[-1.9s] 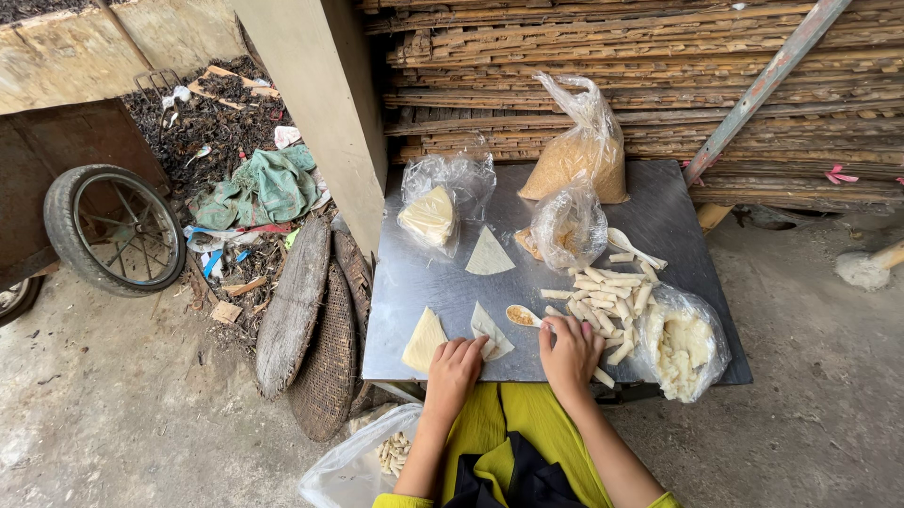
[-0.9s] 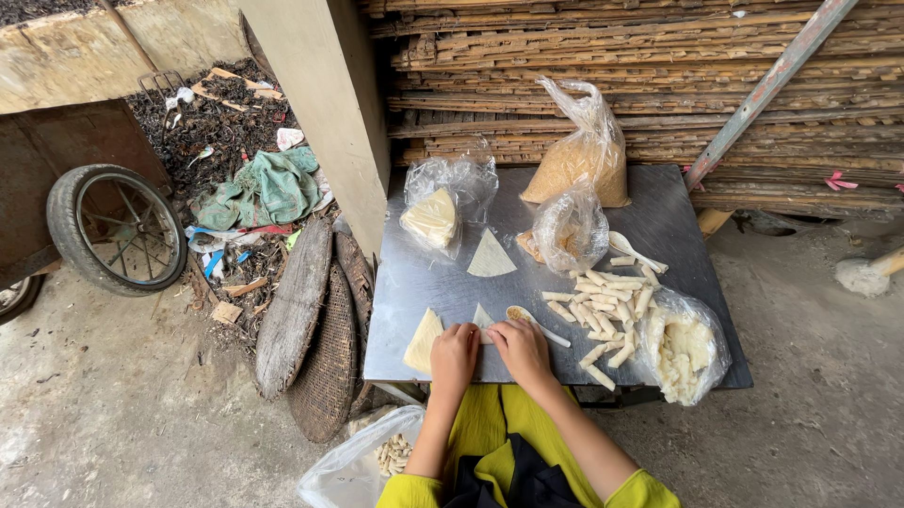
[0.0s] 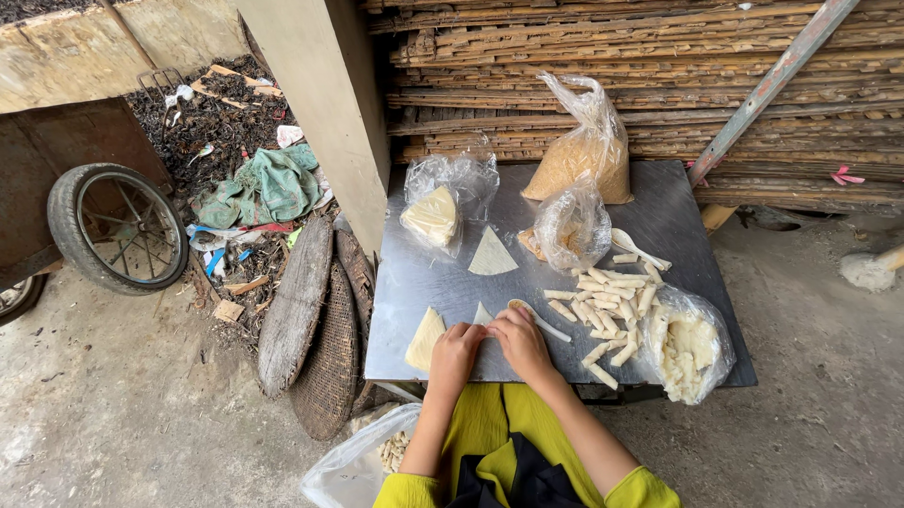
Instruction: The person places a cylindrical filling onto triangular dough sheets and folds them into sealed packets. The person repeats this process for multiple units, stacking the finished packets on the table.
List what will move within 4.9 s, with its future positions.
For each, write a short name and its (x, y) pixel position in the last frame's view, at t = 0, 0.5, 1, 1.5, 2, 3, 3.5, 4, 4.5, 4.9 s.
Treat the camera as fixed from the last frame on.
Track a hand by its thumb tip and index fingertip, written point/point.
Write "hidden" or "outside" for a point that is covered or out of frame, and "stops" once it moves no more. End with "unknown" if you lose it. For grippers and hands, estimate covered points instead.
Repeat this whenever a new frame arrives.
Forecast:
white plastic spoon with brown filling: (538, 319) (538, 319) (538, 319) (538, 319) (538, 319) (538, 319) (538, 313) (619, 244) (566, 237) (600, 239)
triangular dough sheet: (492, 255) (492, 255) (492, 255) (492, 255) (492, 255) (492, 255) (492, 255) (497, 250) (498, 246) (505, 240)
left hand: (482, 337)/(483, 333) (481, 333)/(481, 323) (479, 331)/(479, 324) (478, 324)/(478, 317) (477, 324)/(477, 309) (466, 310)/(466, 285) (481, 269)/(481, 263) (485, 266)/(489, 262) (486, 259)/(486, 255) (494, 237)/(489, 238)
right hand: (495, 329)/(491, 325) (491, 327)/(489, 324) (494, 326)/(487, 317) (488, 322)/(485, 309) (493, 319)/(485, 307) (616, 274)/(621, 264) (538, 338)/(552, 322) (635, 256)/(631, 261) (566, 236)/(564, 235) (617, 239)/(614, 240)

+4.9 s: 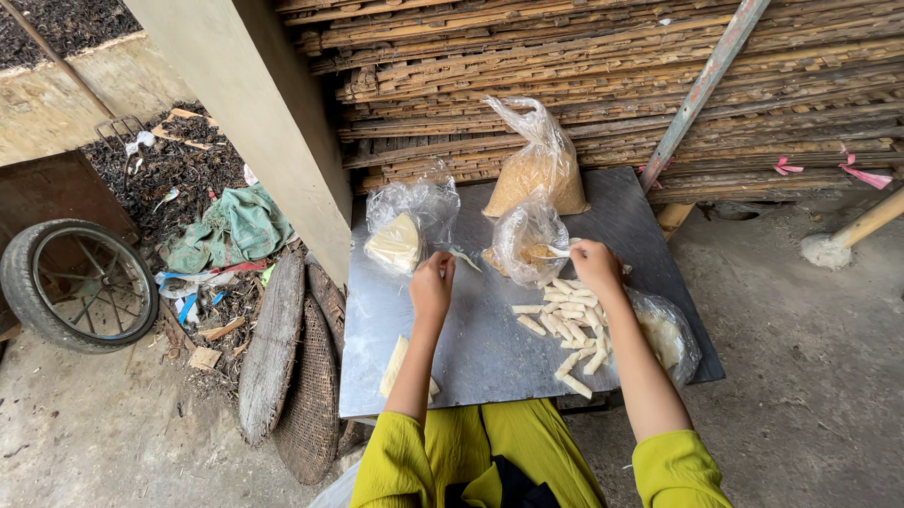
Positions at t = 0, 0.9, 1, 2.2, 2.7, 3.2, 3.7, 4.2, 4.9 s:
white plastic spoon with brown filling: (554, 251) (481, 372) (481, 371) (488, 370) (482, 365) (513, 343) stops
triangular dough sheet: (465, 260) (469, 371) stops
left hand: (453, 258)/(449, 259) (455, 400)/(457, 389) (455, 399)/(456, 389) (459, 400)/(462, 383) (460, 401)/(463, 387) stops
right hand: (575, 248)/(572, 248) (503, 368)/(500, 362) (505, 370)/(500, 361) (492, 390)/(504, 371) (503, 370)/(508, 369) (526, 351)/(537, 327) (460, 345)/(459, 341) (472, 364)/(474, 362) (492, 387)/(500, 376)

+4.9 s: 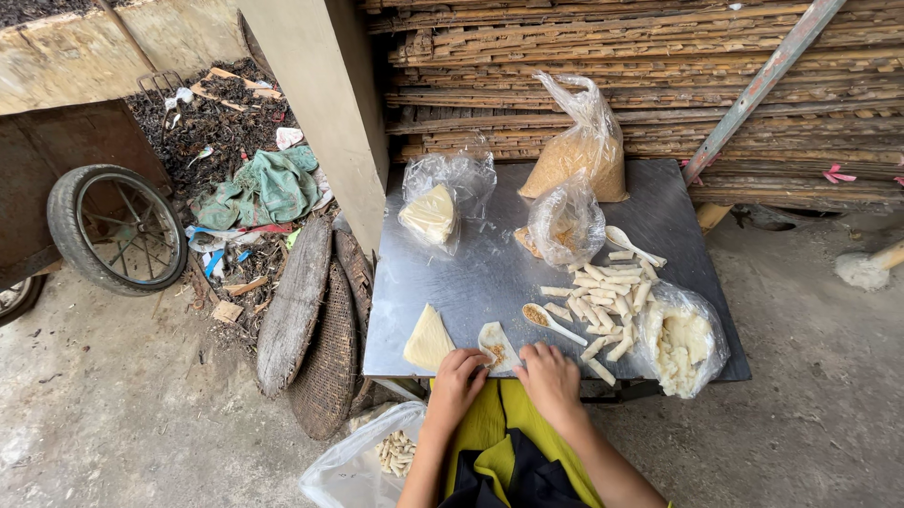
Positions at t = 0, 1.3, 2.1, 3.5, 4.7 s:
left hand: (484, 372)/(486, 360) (487, 348)/(488, 343) (487, 353)/(489, 344) (488, 358)/(486, 352) (489, 350)/(487, 345)
right hand: (517, 364)/(526, 354) (497, 339)/(499, 336) (498, 344)/(496, 339) (497, 359)/(495, 349) (497, 354)/(498, 345)

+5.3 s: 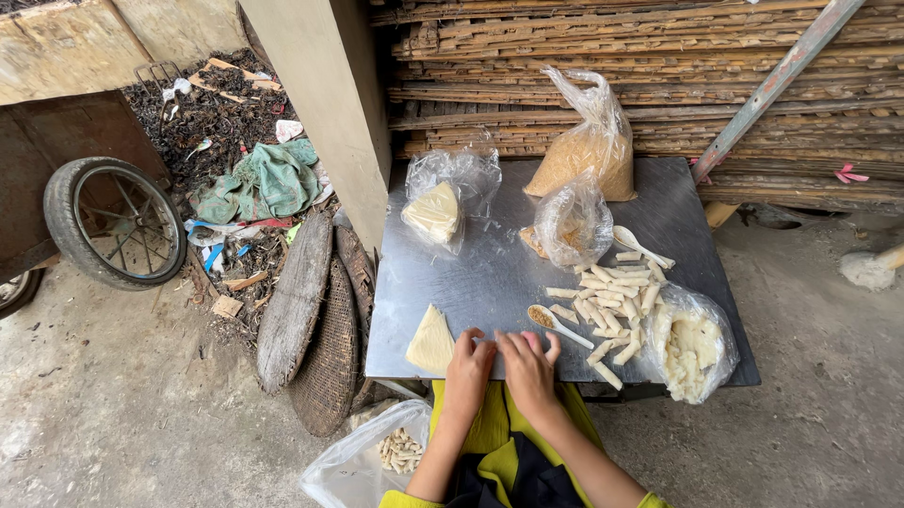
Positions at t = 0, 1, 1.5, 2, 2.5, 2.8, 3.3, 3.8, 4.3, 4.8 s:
triangular dough sheet: hidden hidden (447, 344) (486, 249) stops
triangular dough sheet: hidden hidden hidden hidden (435, 335) (460, 265) (482, 267) stops
triangular dough sheet: hidden hidden hidden hidden hidden hidden hidden (420, 335) (477, 264) (481, 281)
left hand: (491, 352)/(493, 341) (426, 369)/(415, 346) (441, 348)/(440, 332) (441, 366)/(436, 349) (433, 345)/(428, 343) (433, 354)/(422, 331) (430, 363)/(427, 356) (421, 345)/(411, 332) (412, 367)/(410, 355) (424, 364)/(422, 358)
right hand: (504, 349)/(499, 331) (627, 278)/(643, 247) (461, 362)/(457, 343) (495, 258)/(487, 249) (443, 341)/(439, 327) (470, 258)/(471, 252) (499, 281)/(498, 275) (431, 345)/(430, 335) (476, 267)/(478, 264) (501, 309)/(487, 283)

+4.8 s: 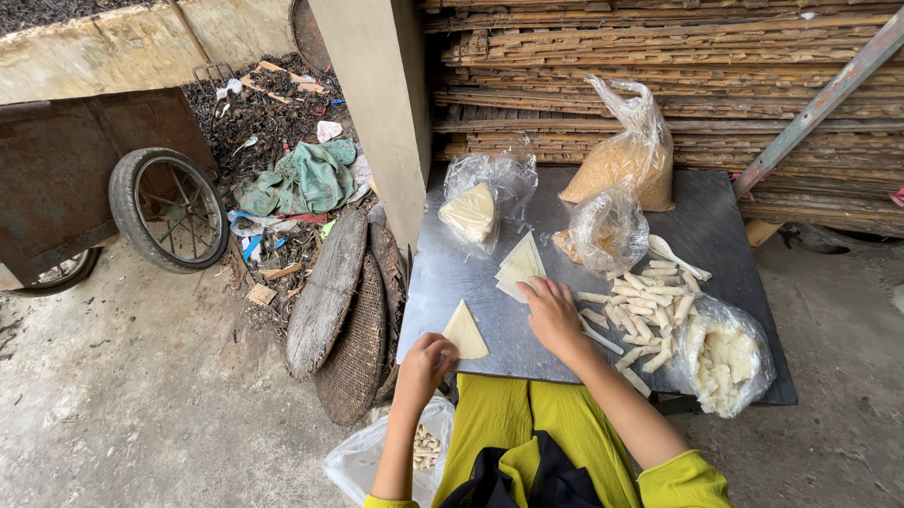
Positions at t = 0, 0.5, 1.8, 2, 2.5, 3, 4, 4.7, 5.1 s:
triangular dough sheet: hidden (457, 331) (510, 279) (514, 283) stops
triangular dough sheet: hidden hidden hidden hidden hidden hidden (504, 282) (503, 316) (503, 315)
left hand: (453, 357)/(451, 351) (443, 349)/(436, 336) (450, 358)/(453, 341) stops
right hand: (531, 310)/(518, 283) (467, 356)/(465, 344) (506, 295)/(507, 294) (503, 302)/(504, 301) (500, 309)/(513, 291) (516, 313)/(528, 315) (506, 292)/(506, 286) (503, 342)/(503, 327) (504, 334)/(504, 330)

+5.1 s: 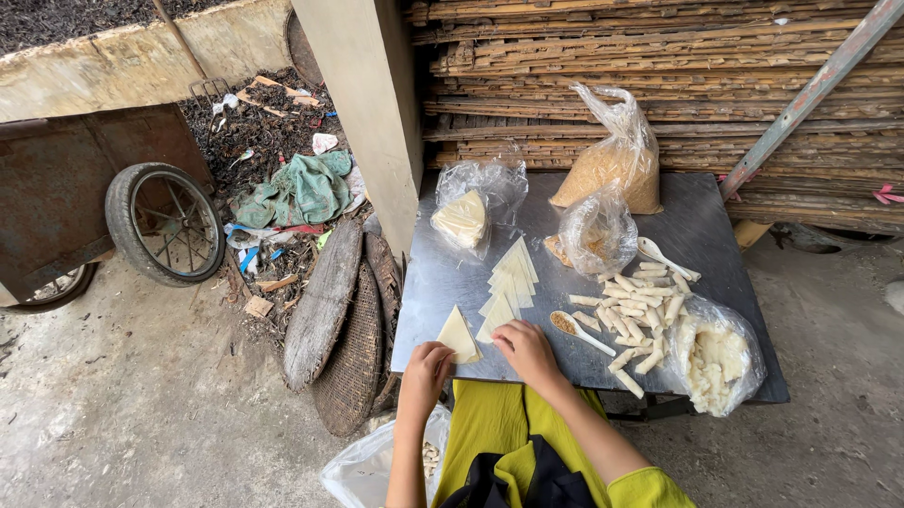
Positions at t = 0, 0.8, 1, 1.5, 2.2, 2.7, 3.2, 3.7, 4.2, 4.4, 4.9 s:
triangular dough sheet: hidden hidden (500, 335) (498, 334) (495, 356) (502, 347) (502, 347) (502, 347) hidden hidden hidden
triangular dough sheet: hidden hidden hidden hidden hidden hidden hidden hidden (455, 341) (452, 333) (491, 343)
left hand: (449, 359)/(450, 351) (494, 353)/(496, 339) (494, 352)/(493, 345) (497, 357)/(486, 348) (485, 363)/(482, 356) (484, 363)/(482, 356) (484, 363)/(480, 358) (480, 371)/(468, 351) (447, 360)/(446, 356) (445, 351)/(437, 335) (445, 381)/(439, 364)
right hand: (496, 341)/(497, 336) (500, 329)/(497, 324) (502, 317)/(499, 310) (498, 314)/(490, 304) (502, 360)/(496, 347) (517, 308)/(510, 294) (526, 346)/(528, 335) (524, 349)/(527, 345) (463, 365)/(464, 351) (457, 341)/(456, 336) (504, 360)/(498, 352)

